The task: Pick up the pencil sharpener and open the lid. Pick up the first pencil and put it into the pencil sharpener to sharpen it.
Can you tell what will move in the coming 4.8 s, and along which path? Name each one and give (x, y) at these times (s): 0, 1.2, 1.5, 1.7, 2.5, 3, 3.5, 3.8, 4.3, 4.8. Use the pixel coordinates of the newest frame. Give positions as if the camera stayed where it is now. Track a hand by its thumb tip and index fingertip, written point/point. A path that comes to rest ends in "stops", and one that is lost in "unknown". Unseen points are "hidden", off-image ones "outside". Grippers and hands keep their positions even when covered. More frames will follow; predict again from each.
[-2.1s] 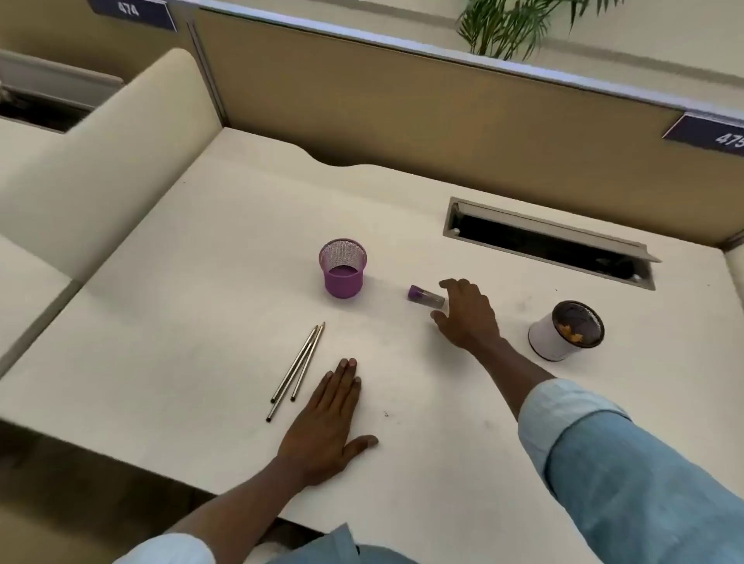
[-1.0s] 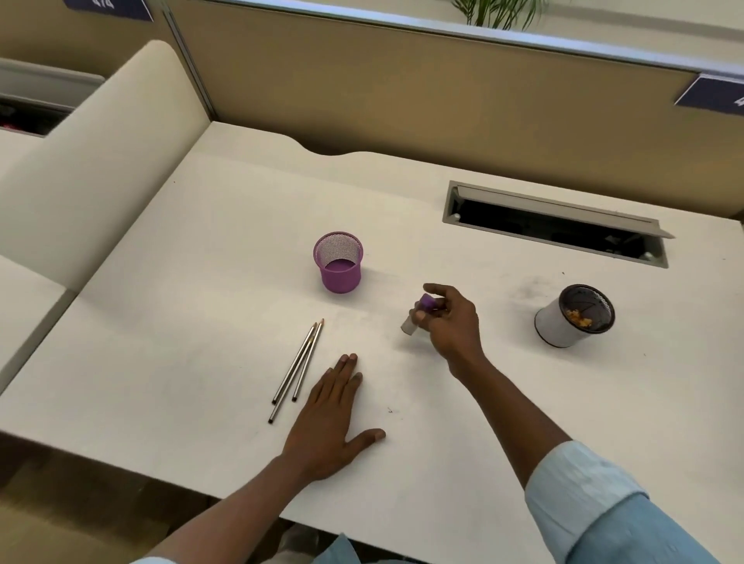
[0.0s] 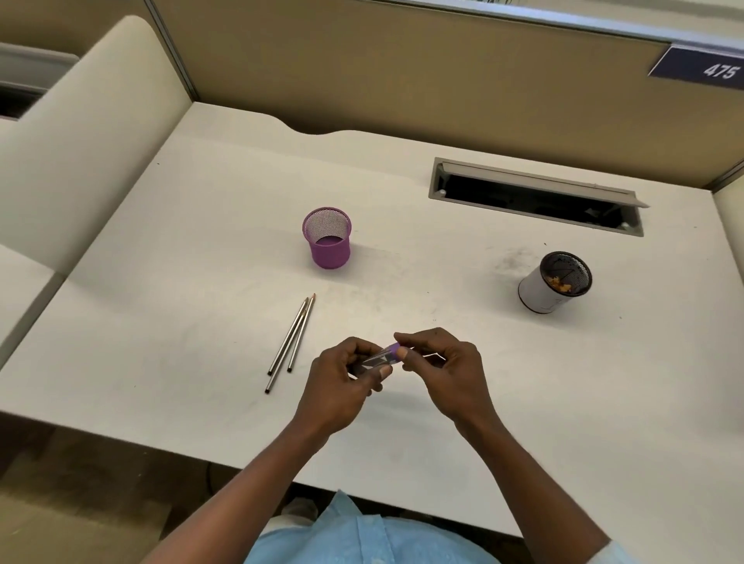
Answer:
clear pencil sharpener with purple lid: (381, 358) (285, 409) (274, 424) (285, 419) (329, 401) (363, 408) (369, 400) (369, 400) (373, 392) (377, 393)
black and silver pencil: (302, 334) (301, 333) (307, 335) (325, 340) (397, 375) (426, 403) (427, 408) (423, 418) (430, 407) (435, 408)
left hand: (386, 366)/(381, 358) (295, 416)/(284, 401) (287, 430)/(275, 414) (299, 425)/(287, 410) (338, 407)/(329, 393) (366, 421)/(366, 402) (371, 409)/(379, 392) (379, 410)/(380, 397) (382, 402)/(382, 392) (388, 403)/(387, 394)
right hand: (403, 351)/(399, 336) (293, 327)/(319, 325) (298, 328)/(322, 324) (316, 338)/(332, 334) (401, 381)/(400, 377) (433, 408)/(430, 402) (427, 405)/(430, 399) (417, 406)/(419, 425) (425, 407)/(428, 414) (433, 408)/(438, 412)

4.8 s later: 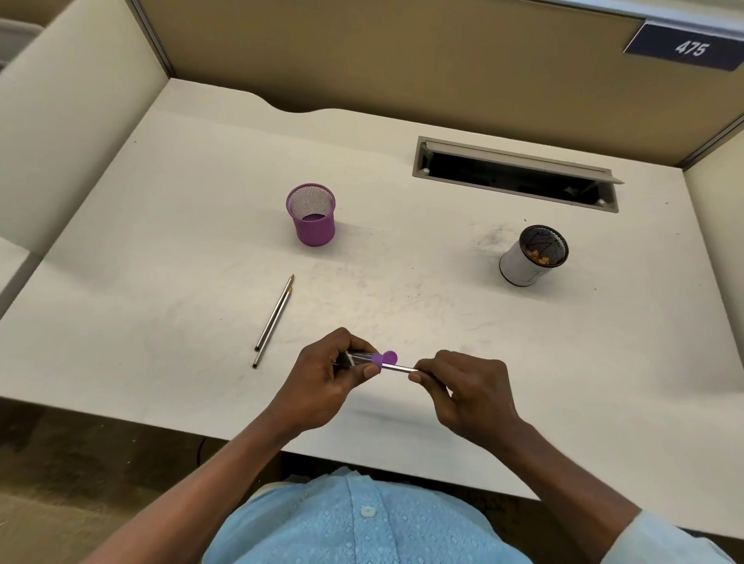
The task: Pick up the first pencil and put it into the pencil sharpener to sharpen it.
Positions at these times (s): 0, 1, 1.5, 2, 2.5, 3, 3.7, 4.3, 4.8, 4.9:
black and silver pencil: (418, 372) (413, 379) (416, 387) (422, 392) (421, 383) (423, 373) (420, 373) (431, 387) (424, 376) (424, 373)
left hand: (373, 368)/(372, 360) (366, 369)/(364, 358) (371, 379)/(369, 364) (375, 381)/(374, 366) (375, 375)/(371, 364) (379, 371)/(376, 362) (378, 370)/(374, 357) (383, 381)/(384, 360) (376, 374)/(377, 352) (378, 373)/(377, 351)
right hand: (416, 371)/(421, 375) (406, 383)/(412, 380) (407, 381)/(409, 399) (412, 380)/(413, 403) (412, 373)/(416, 388) (415, 376)/(422, 379) (412, 370)/(415, 381) (419, 388)/(432, 400) (404, 385)/(417, 389) (407, 377)/(415, 384)

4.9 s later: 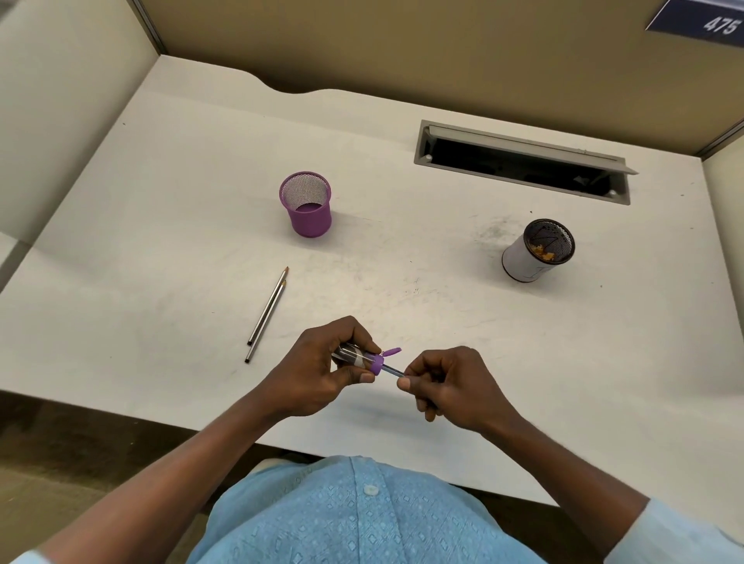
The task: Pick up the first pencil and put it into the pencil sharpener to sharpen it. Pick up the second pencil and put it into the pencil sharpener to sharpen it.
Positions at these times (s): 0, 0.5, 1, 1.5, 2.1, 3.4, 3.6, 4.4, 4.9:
clear pencil sharpener with purple lid: (360, 358) (366, 365) (354, 349) (340, 358) (344, 371) (287, 387) (283, 394) (293, 389) (311, 377)
black and silver pencil: (415, 381) (427, 396) (437, 394) (460, 357) (476, 340) stops
black and silver pencil: (265, 322) (265, 322) (265, 322) (265, 322) (265, 322) (265, 322) (265, 321) (331, 326) (360, 318)
left hand: (370, 374)/(370, 352) (373, 377)/(374, 356) (364, 365)/(364, 342) (358, 359)/(350, 349) (363, 372)/(356, 362) (307, 383)/(297, 373) (304, 392)/(293, 379) (312, 387)/(302, 376) (329, 374)/(321, 365)
right hand: (400, 379)/(408, 387) (405, 375)/(413, 406) (421, 377)/(414, 402) (456, 347)/(455, 350) (472, 329)/(481, 327) (288, 300)/(323, 311) (264, 296)/(305, 300) (320, 313)/(332, 305) (354, 312)/(355, 316)

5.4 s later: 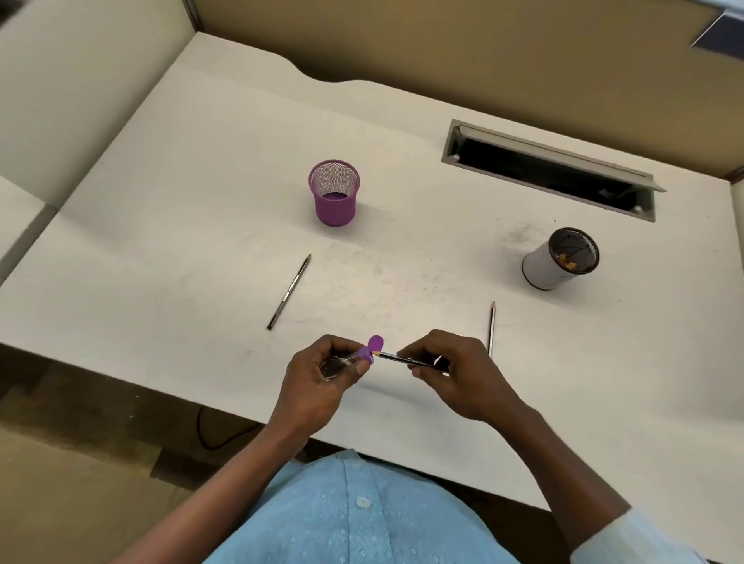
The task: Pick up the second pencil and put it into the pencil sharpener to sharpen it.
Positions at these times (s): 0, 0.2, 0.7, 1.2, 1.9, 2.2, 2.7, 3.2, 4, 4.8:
clear pencil sharpener with purple lid: (349, 362) (356, 364) (367, 375) (378, 375) (374, 372) (371, 372) (370, 379) (367, 375) (365, 373) (372, 374)
black and silver pencil: (414, 362) (423, 366) (427, 375) (439, 385) (433, 387) (427, 397) (426, 405) (424, 400) (426, 393) (431, 389)
left hand: (365, 361)/(362, 351) (372, 367)/(370, 356) (382, 382)/(379, 369) (391, 382)/(388, 375) (384, 381)/(382, 372) (382, 386)/(380, 374) (379, 394)/(380, 379) (375, 388)/(377, 375) (376, 378)/(374, 373) (383, 384)/(382, 375)
right hand: (420, 369)/(405, 356) (430, 373)/(415, 362) (428, 376)/(415, 365) (439, 380)/(445, 378) (433, 383)/(436, 389) (419, 393)/(423, 410) (417, 399)/(422, 418) (418, 392)/(422, 413) (419, 398)/(427, 395) (429, 390)/(433, 389)

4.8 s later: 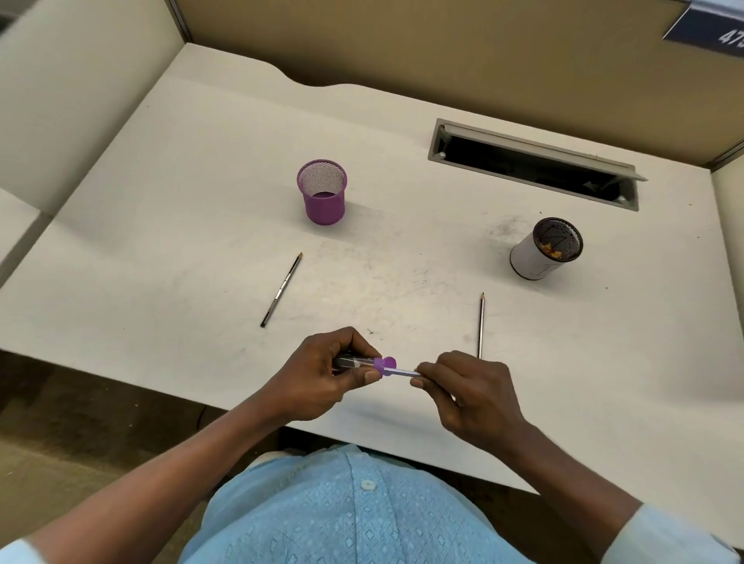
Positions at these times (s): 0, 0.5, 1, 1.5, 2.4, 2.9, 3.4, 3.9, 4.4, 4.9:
clear pencil sharpener with purple lid: (362, 363) (362, 366) (363, 374) (361, 377) (364, 366) (364, 373) (370, 371) (341, 338) (341, 364) (342, 368)
black and silver pencil: (418, 374) (417, 385) (417, 396) (416, 401) (421, 383) (418, 397) (423, 395) (452, 384) (491, 347) (495, 330)
left hand: (372, 372)/(371, 364) (372, 376)/(369, 366) (372, 387)/(370, 373) (370, 390)/(369, 375) (376, 376)/(373, 367) (375, 385)/(375, 368) (377, 384)/(381, 365) (356, 353)/(353, 332) (359, 365)/(354, 356) (361, 368)/(354, 358)
right hand: (417, 376)/(422, 375) (412, 389)/(420, 388) (406, 399)/(414, 409) (407, 394)/(410, 416) (413, 385)/(422, 385) (404, 396)/(411, 410) (410, 379)/(421, 413) (436, 364)/(432, 393) (491, 334)/(489, 336) (493, 317)/(499, 316)

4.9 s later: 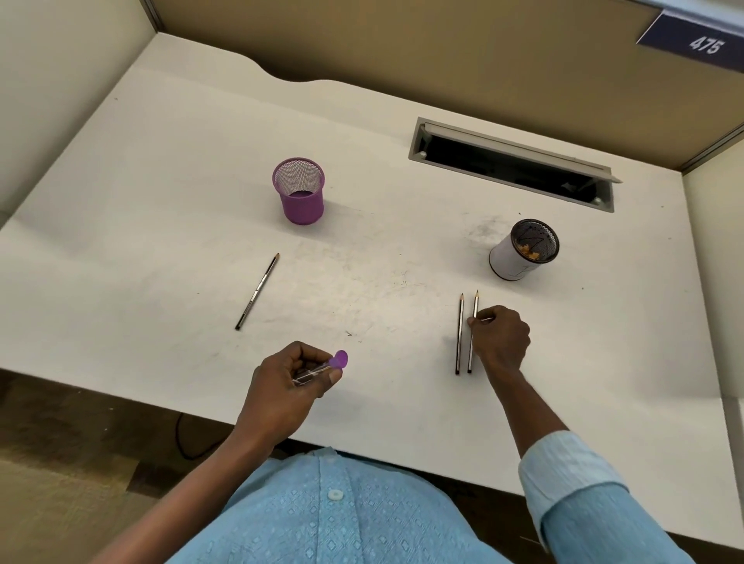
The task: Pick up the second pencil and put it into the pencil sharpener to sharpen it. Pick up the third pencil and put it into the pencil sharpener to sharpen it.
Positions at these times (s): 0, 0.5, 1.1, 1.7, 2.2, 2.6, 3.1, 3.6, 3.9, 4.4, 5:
clear pencil sharpener with purple lid: (316, 373) (318, 372) (273, 379) (228, 392) (240, 377) (259, 367) (313, 352) (335, 361) (327, 357) (334, 361) (322, 362)
black and silver pencil: (258, 291) (258, 291) (258, 291) (251, 291) (266, 291) (304, 310) (381, 362) (393, 372) (385, 372) (392, 380) (380, 380)
left hand: (337, 372)/(329, 363) (339, 373)/(330, 364) (293, 375)/(285, 369) (251, 387)/(239, 378) (261, 375)/(251, 364) (279, 364)/(271, 355) (329, 357)/(325, 341) (347, 371)/(350, 356) (336, 370)/(337, 354) (343, 371)/(342, 361) (333, 375)/(333, 364)
right hand: (471, 318)/(478, 317) (471, 320)/(479, 325) (334, 305)/(340, 309) (239, 284)/(269, 279) (266, 290)/(279, 296) (316, 315)/(313, 315) (384, 367)/(388, 364) (396, 374)/(397, 364) (383, 371)/(387, 377) (391, 380)/(399, 384) (378, 377)/(385, 386)

